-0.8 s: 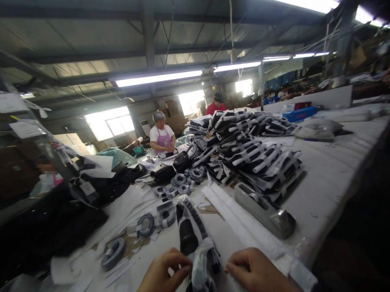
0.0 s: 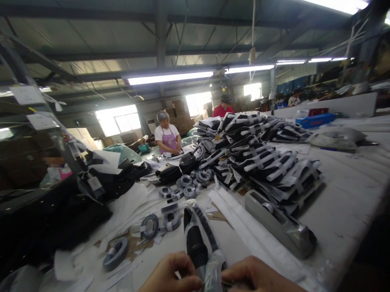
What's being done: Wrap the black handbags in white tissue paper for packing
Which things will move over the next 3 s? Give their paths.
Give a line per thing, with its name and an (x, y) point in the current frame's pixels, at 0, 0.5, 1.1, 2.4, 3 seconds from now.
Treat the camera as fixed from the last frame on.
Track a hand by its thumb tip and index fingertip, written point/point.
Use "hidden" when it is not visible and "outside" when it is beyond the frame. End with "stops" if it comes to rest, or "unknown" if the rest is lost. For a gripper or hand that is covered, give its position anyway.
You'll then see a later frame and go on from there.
black handbag with plastic-wrapped handle: (201, 251) (198, 252) (199, 252) (225, 253) (257, 242)
left hand: (201, 283)/(192, 284) outside (207, 291)/(204, 288) outside outside

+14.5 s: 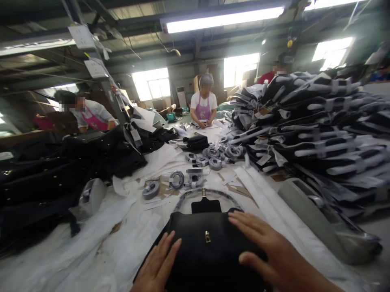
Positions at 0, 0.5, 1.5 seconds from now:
right hand: (239, 250)/(230, 217) (227, 273)/(207, 253) (241, 266)/(220, 259)

